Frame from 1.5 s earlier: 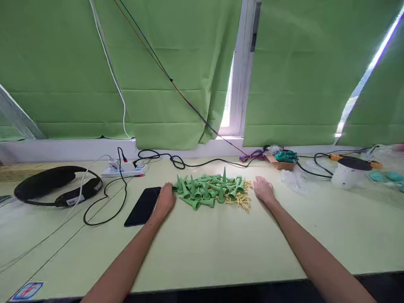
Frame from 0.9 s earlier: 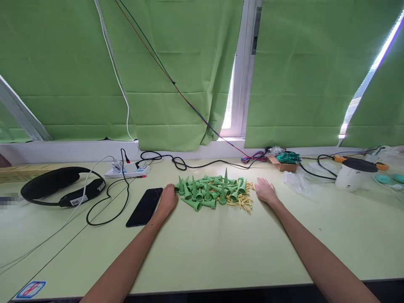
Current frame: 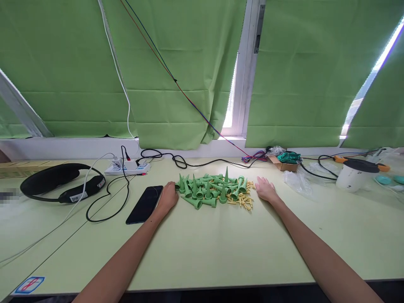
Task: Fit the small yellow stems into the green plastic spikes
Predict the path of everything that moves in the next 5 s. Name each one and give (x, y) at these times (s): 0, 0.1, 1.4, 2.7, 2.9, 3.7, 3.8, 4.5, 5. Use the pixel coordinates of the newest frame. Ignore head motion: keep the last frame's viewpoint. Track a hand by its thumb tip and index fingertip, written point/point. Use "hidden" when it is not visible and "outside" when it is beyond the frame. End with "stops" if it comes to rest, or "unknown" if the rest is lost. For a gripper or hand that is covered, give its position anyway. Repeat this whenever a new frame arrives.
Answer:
green plastic spike: (194, 202) (194, 202) (194, 202) (198, 200) (198, 201) (198, 202) (199, 203) (210, 211) (210, 210)
small yellow stem: hidden hidden hidden hidden hidden (231, 199) (230, 200) (226, 202) (222, 205)
left hand: (170, 193)/(178, 189) (170, 192)/(178, 189) (172, 193)/(179, 185) (204, 197)/(200, 203) (205, 198)/(200, 206) (204, 196)/(199, 207) (206, 198)/(203, 204) (216, 207)/(217, 208) (215, 206)/(217, 207)
right hand: (257, 183)/(256, 179) (257, 183)/(256, 178) (256, 183)/(255, 178) (229, 188)/(227, 189) (230, 187)/(228, 190) (232, 200)/(234, 202) (232, 202)/(233, 203) (232, 204)/(232, 207) (227, 208)/(225, 209)

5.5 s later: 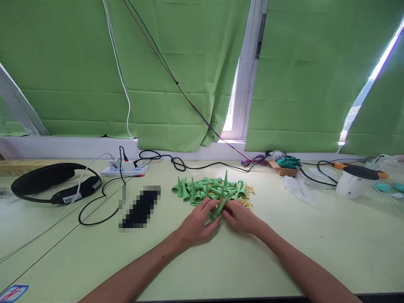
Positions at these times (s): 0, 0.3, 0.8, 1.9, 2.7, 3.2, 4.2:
green plastic spike: (219, 209) (219, 210) (210, 204) (209, 204) (209, 209) stops
left hand: (217, 218)/(222, 206) (217, 216)/(222, 208) (213, 205)/(212, 206) (212, 199)/(206, 205) (215, 203)/(203, 208) (215, 204)/(207, 208) (214, 203)/(211, 207)
right hand: (225, 211)/(226, 217) (225, 210)/(220, 213) (221, 205)/(220, 209) (221, 206)/(218, 207) (218, 211)/(215, 213) (219, 211)/(215, 212) (219, 211)/(219, 215)

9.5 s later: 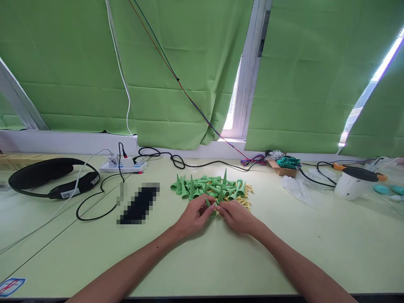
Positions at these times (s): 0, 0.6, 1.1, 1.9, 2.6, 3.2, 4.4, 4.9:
small yellow stem: (217, 211) (219, 201) stops
left hand: (214, 206)/(215, 204) (201, 193)/(206, 200) (211, 198)/(206, 214) (215, 206)/(216, 198) (210, 197)/(206, 214) (216, 208)/(209, 212) (212, 200)/(205, 211) (215, 201)/(208, 211)
right hand: (218, 208)/(227, 217) (221, 200)/(225, 211) (221, 200)/(223, 208) (221, 199)/(228, 211) (220, 200)/(222, 208) (221, 200)/(226, 210) (220, 201)/(217, 205) (219, 202)/(216, 198)

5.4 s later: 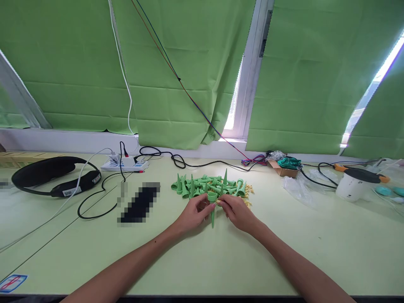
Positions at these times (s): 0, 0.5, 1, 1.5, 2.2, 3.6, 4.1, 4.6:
green plastic spike: (213, 206) (213, 201) (213, 201) (214, 205) (215, 198) (217, 211) (213, 199) (213, 203)
left hand: (216, 204)/(206, 210) (215, 205)/(217, 205) (210, 194)/(209, 207) (216, 202)/(211, 209) (214, 202)/(211, 201) (216, 207)/(214, 200) (214, 204)/(212, 195) (212, 194)/(208, 214)
right hand: (220, 201)/(219, 208) (221, 201)/(223, 211) (221, 200)/(221, 207) (221, 201)/(226, 211) (222, 197)/(229, 208) (221, 199)/(229, 210) (221, 199)/(229, 211) (221, 200)/(224, 210)

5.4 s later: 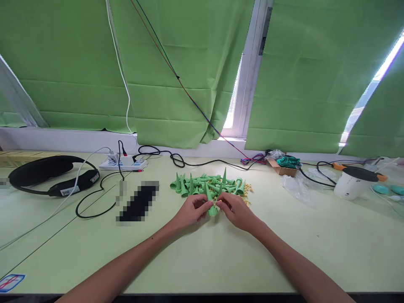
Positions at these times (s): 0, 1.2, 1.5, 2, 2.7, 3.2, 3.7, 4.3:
green plastic spike: (211, 205) (212, 203) (213, 203) (211, 200) (212, 199) (213, 205) (215, 212) (214, 205)
left hand: (214, 202)/(207, 212) (216, 206)/(213, 207) (216, 208)/(214, 209) (214, 204)/(214, 204) (210, 194)/(208, 208) (212, 197)/(208, 210) (215, 202)/(207, 208) (216, 207)/(212, 200)

